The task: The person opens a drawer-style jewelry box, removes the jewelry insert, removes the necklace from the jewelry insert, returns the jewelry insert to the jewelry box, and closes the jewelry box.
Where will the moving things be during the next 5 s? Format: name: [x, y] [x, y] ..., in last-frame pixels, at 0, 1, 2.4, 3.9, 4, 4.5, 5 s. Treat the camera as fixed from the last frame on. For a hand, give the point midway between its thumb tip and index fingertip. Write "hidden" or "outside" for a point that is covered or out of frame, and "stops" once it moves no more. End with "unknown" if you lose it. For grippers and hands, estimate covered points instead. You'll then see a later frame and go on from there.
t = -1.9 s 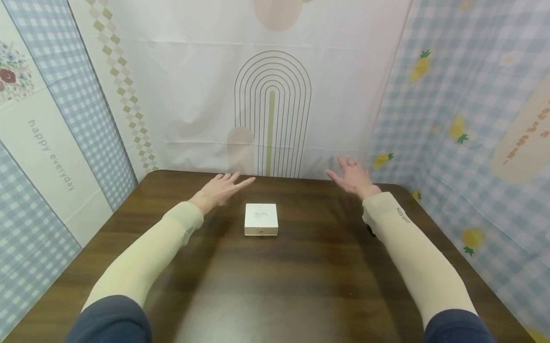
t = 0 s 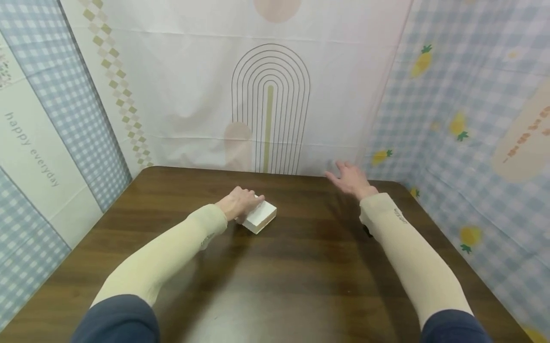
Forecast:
right hand: [333, 167] [333, 168] [334, 169] [322, 187] [318, 189] [293, 201] [281, 209]

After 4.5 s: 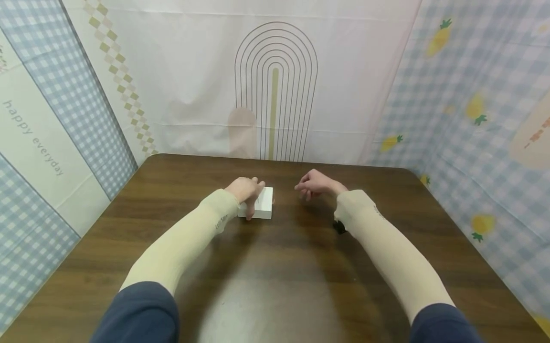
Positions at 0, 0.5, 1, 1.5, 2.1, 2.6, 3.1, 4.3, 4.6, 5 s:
right hand: [299, 190] [287, 198] [279, 203] [279, 202] [278, 203] [276, 204] [276, 204] [281, 204] stops

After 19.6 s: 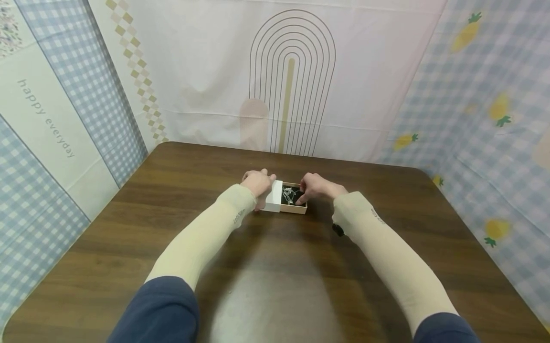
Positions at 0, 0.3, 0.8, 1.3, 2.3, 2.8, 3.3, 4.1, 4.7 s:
black jewelry insert with necklace: [292, 195] [292, 195] [292, 196] [292, 195] [294, 192] [302, 188] [310, 183] [324, 173] [331, 170]
right hand: [302, 199] [303, 198] [301, 197] [300, 195] [302, 187] [312, 182] [321, 177] [335, 169] [342, 165]

